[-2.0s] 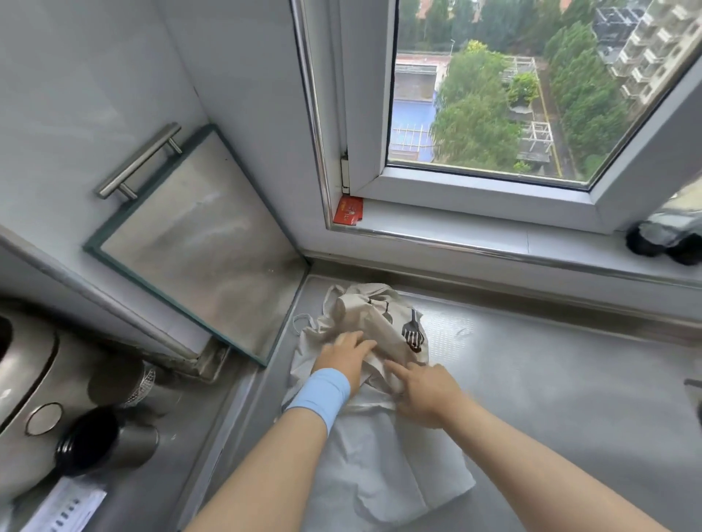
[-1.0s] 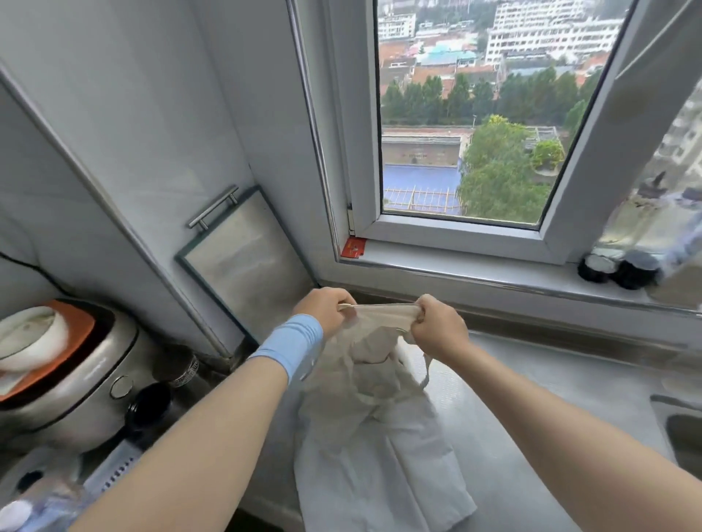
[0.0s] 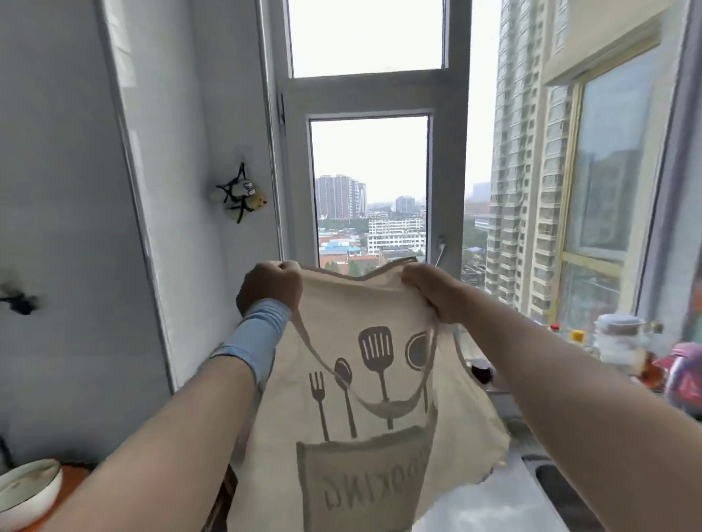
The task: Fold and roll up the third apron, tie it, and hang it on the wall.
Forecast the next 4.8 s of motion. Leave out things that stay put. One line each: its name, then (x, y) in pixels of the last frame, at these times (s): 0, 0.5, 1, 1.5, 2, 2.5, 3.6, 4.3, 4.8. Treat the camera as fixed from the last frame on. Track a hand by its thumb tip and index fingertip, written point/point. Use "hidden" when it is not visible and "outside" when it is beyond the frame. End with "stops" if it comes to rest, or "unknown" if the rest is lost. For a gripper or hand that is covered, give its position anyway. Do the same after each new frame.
beige apron with utensil print: (362, 422) (381, 406) (389, 440) (397, 518) outside outside (407, 507) (409, 515) (405, 513)
left hand: (282, 266)/(287, 283) (311, 303)/(317, 310) (357, 350)/(357, 353) (370, 484)/(368, 481) (352, 530)/(353, 510) (355, 531)/(351, 521) (381, 466)/(381, 473) (374, 458)/(377, 460) (348, 441)/(337, 443)
right hand: (402, 282)/(404, 284) (420, 293)/(421, 309) (413, 350)/(412, 361) (408, 476)/(404, 461) outside/(420, 501) (393, 529)/(388, 513) (412, 456)/(413, 463) (426, 445)/(420, 447) (418, 429)/(418, 437)

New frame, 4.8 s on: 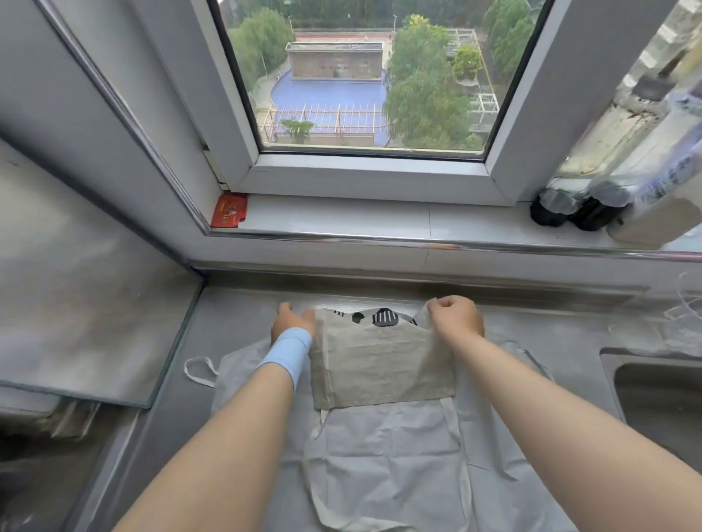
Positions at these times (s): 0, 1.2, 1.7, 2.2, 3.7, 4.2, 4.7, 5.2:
beige apron with utensil print: (386, 433) (397, 468) (382, 484) outside outside (437, 500) (418, 468) (413, 449)
left hand: (308, 311)/(291, 306) (294, 412)/(289, 404) (203, 486)/(180, 459) outside outside (408, 458)/(405, 413) (336, 318)/(340, 292) (354, 365)/(343, 313)
right hand: (432, 301)/(430, 312) (360, 435)/(364, 407) (302, 467)/(304, 427) outside (465, 508)/(454, 484) (442, 423)/(430, 420) (427, 336)/(424, 348) (408, 361)/(402, 333)

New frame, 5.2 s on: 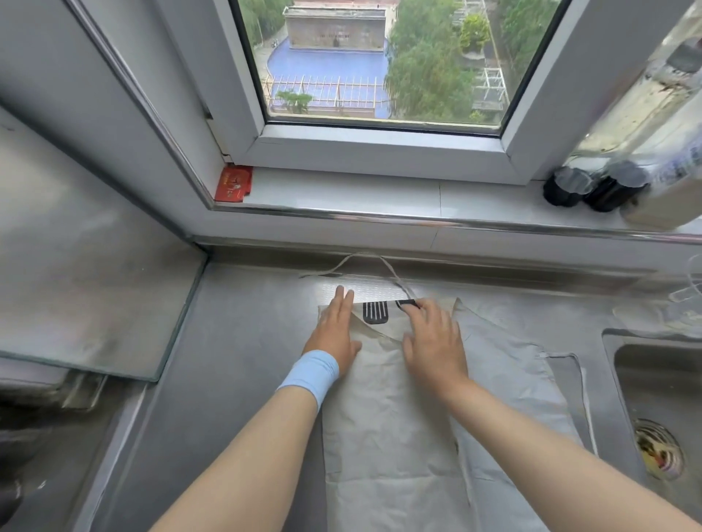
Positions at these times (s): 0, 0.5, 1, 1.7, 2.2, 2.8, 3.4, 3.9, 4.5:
beige apron with utensil print: (417, 422) (415, 417) (430, 444) (452, 465) outside (385, 480) (379, 480) (374, 434) (371, 424)
left hand: (359, 342)/(349, 291) (372, 364)/(352, 316) (410, 405)/(412, 378) outside/(505, 482) (531, 475)/(505, 478) (333, 515)/(317, 480) (367, 400)/(375, 406) (274, 367)/(270, 347) (328, 352)/(328, 340)
right hand: (413, 339)/(408, 311) (390, 346)/(398, 308) (445, 416)/(436, 395) (579, 517)/(603, 483) outside (447, 449)/(436, 413) (371, 423)/(364, 433) (375, 370)/(362, 357) (396, 335)/(389, 298)

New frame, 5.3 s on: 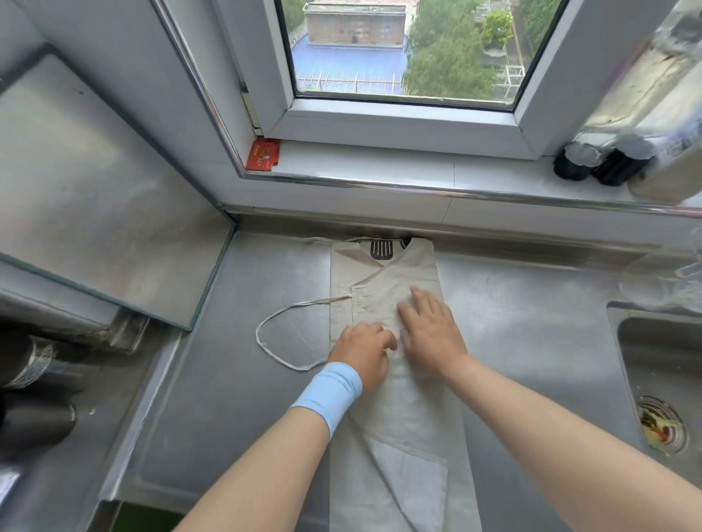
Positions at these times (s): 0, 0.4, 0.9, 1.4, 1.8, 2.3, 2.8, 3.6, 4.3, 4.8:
beige apron with utensil print: (393, 373) (398, 395) (397, 396) (392, 396) (392, 409) (388, 424) (384, 461) (398, 386) (400, 377) (390, 374)
left hand: (383, 352)/(394, 344) (405, 458)/(380, 493) (344, 407)/(342, 375) (311, 405)/(293, 418) (375, 501)/(375, 464) outside/(380, 521) (338, 437)/(349, 434) (365, 397)/(353, 365) (356, 387)/(347, 366) (375, 414)/(362, 364)
right hand: (404, 333)/(403, 312) (416, 436)/(408, 395) (396, 452)/(383, 405) (393, 454)/(380, 413) outside/(386, 473) outside/(416, 530) (471, 448)/(465, 456) (438, 381)/(452, 346) (443, 339)/(453, 325) (413, 420)/(413, 374)

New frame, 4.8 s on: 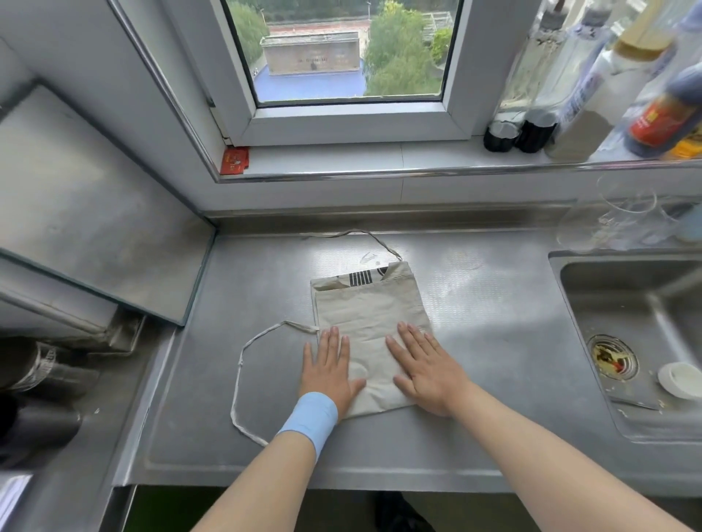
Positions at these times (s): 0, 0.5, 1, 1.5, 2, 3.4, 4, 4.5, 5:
beige apron with utensil print: (371, 337) (373, 341) (388, 359) (390, 338) (389, 330) (387, 330) (384, 323) stops
left hand: (361, 373)/(344, 333) (363, 422)/(358, 373) (356, 412)/(341, 412) (353, 336)/(340, 332) (349, 329)/(349, 302) (372, 361)/(362, 347) (348, 337)/(342, 336) (360, 377)/(363, 359) (352, 331)/(348, 334)
right hand: (395, 373)/(391, 334) (426, 396)/(388, 353) (425, 375)/(432, 383) (425, 317)/(433, 322) (415, 296)/(427, 298) (410, 369)/(413, 351) (411, 332)/(423, 328) (411, 339)/(417, 339) (422, 333)/(433, 337)

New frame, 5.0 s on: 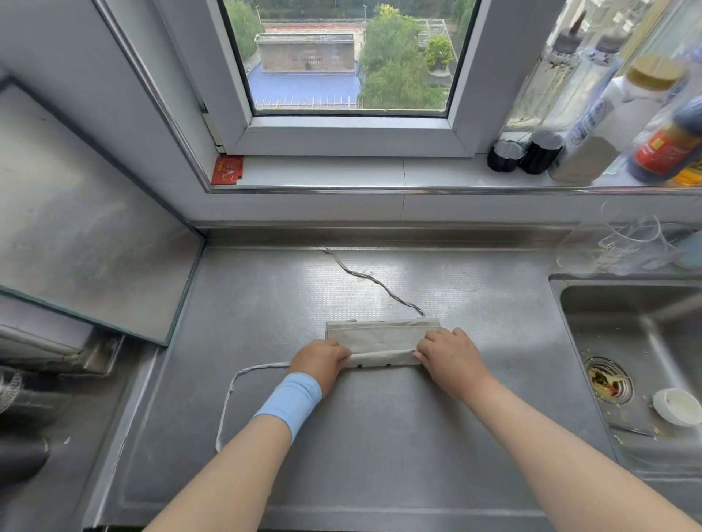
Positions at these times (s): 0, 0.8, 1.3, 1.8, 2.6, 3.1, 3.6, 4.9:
beige apron with utensil print: (383, 344) (382, 341) (376, 328) (383, 325) (308, 314) (249, 323) (204, 292) (181, 254)
left hand: (349, 355)/(343, 358) (348, 381)/(357, 363) (346, 320)/(346, 318) (363, 347)/(368, 329) (301, 341)/(316, 327) (246, 322)/(249, 298) (218, 301)/(244, 289) (204, 284)/(199, 242)
right hand: (421, 358)/(432, 363) (424, 360)/(418, 358) (410, 319)/(414, 315) (410, 347)/(395, 321) (341, 305)/(318, 280) (258, 289)/(256, 294) (211, 270)/(203, 280) (193, 217)/(189, 231)

